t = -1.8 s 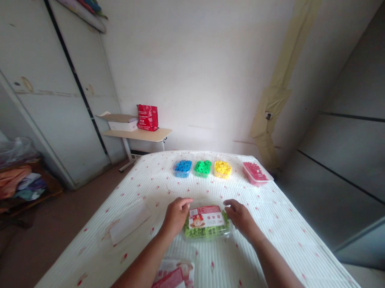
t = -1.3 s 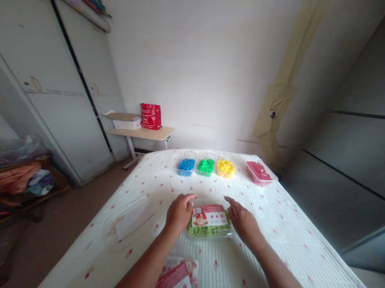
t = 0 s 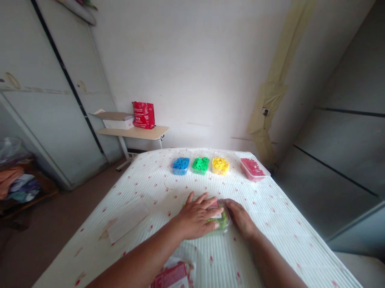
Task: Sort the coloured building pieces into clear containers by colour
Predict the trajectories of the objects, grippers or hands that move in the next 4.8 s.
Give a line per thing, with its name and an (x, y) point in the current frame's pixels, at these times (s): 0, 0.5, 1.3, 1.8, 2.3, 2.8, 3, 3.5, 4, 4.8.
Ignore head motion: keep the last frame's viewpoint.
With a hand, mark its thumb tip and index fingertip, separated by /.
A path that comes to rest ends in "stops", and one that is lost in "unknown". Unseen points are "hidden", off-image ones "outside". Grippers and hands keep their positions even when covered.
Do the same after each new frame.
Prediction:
clear lid with red and white label: (213, 213) (209, 211) (208, 215) (209, 216) (204, 215) (202, 216) (203, 217) (202, 217) (201, 217) (175, 195)
clear container of lime green pieces: (214, 223) (213, 224) (212, 227) (213, 228) (203, 229) (201, 228) (201, 230) (199, 230) stops
left hand: (220, 228)/(225, 213) (220, 242)/(224, 214) (210, 239)/(223, 216) (216, 242)/(223, 218) (171, 236)/(190, 218) (170, 231)/(185, 221) (172, 230)/(185, 223) (171, 231)/(185, 222) (165, 234)/(184, 217) (146, 205)/(157, 197)
right hand: (226, 201)/(219, 204) (223, 205)/(221, 206) (233, 208)/(225, 209) (226, 218)/(222, 211) (226, 216)/(222, 210) (224, 217)/(221, 207) (224, 219)/(221, 209) (225, 217)/(221, 206) (223, 215)/(221, 206) (196, 190)/(196, 183)

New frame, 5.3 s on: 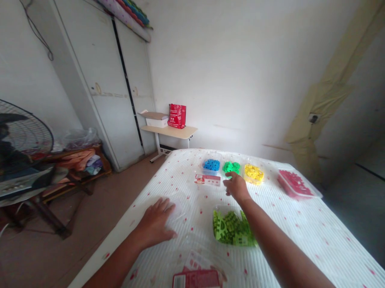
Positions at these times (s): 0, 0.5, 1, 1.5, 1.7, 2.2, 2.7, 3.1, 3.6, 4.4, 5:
clear lid with red and white label: (208, 179) (200, 191) stops
clear lid with maroon and white label: (164, 210) (164, 204) (234, 224) (237, 225) (236, 225) stops
clear container of lime green pieces: (233, 229) (233, 229) (233, 229) (233, 229) (233, 229) (240, 236) (241, 237) (243, 238) (243, 239) (248, 238) (249, 236)
left hand: (169, 232)/(174, 207) (155, 214)/(164, 207) (212, 213)/(216, 200) (213, 216)/(217, 206) (212, 214)/(215, 205) (212, 211)/(215, 202) (218, 234)/(213, 202) (218, 236)/(215, 203) (221, 235)/(215, 202) (221, 242)/(220, 206) (220, 249)/(218, 205)
right hand: (226, 182)/(224, 173) (216, 196)/(210, 183) (263, 214)/(257, 210) (261, 221)/(259, 218) (261, 222)/(256, 216) (260, 221)/(253, 208) (260, 222)/(254, 209) (261, 221)/(254, 210) (264, 221)/(256, 213) (264, 227)/(259, 225) (265, 226)/(260, 226)

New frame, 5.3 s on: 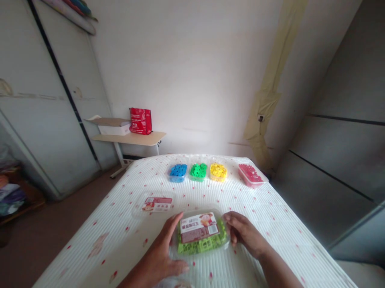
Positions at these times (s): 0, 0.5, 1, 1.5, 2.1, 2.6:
clear lid with maroon and white label: (199, 227) (158, 199) (149, 210) (160, 199) (193, 190) (199, 191)
small clear container of bright green pieces: (199, 172) (199, 172) (197, 172) (198, 195) (199, 205) (199, 205)
left hand: (178, 263)/(181, 214) (147, 224)/(141, 199) (140, 228)/(134, 206) (149, 221)/(143, 198) (182, 204)/(182, 181) (182, 207)/(189, 183)
right hand: (227, 216)/(226, 225) (222, 192)/(220, 194) (204, 183)/(200, 180) (213, 202)/(209, 203) (221, 192)/(219, 191) (216, 195)/(216, 186)

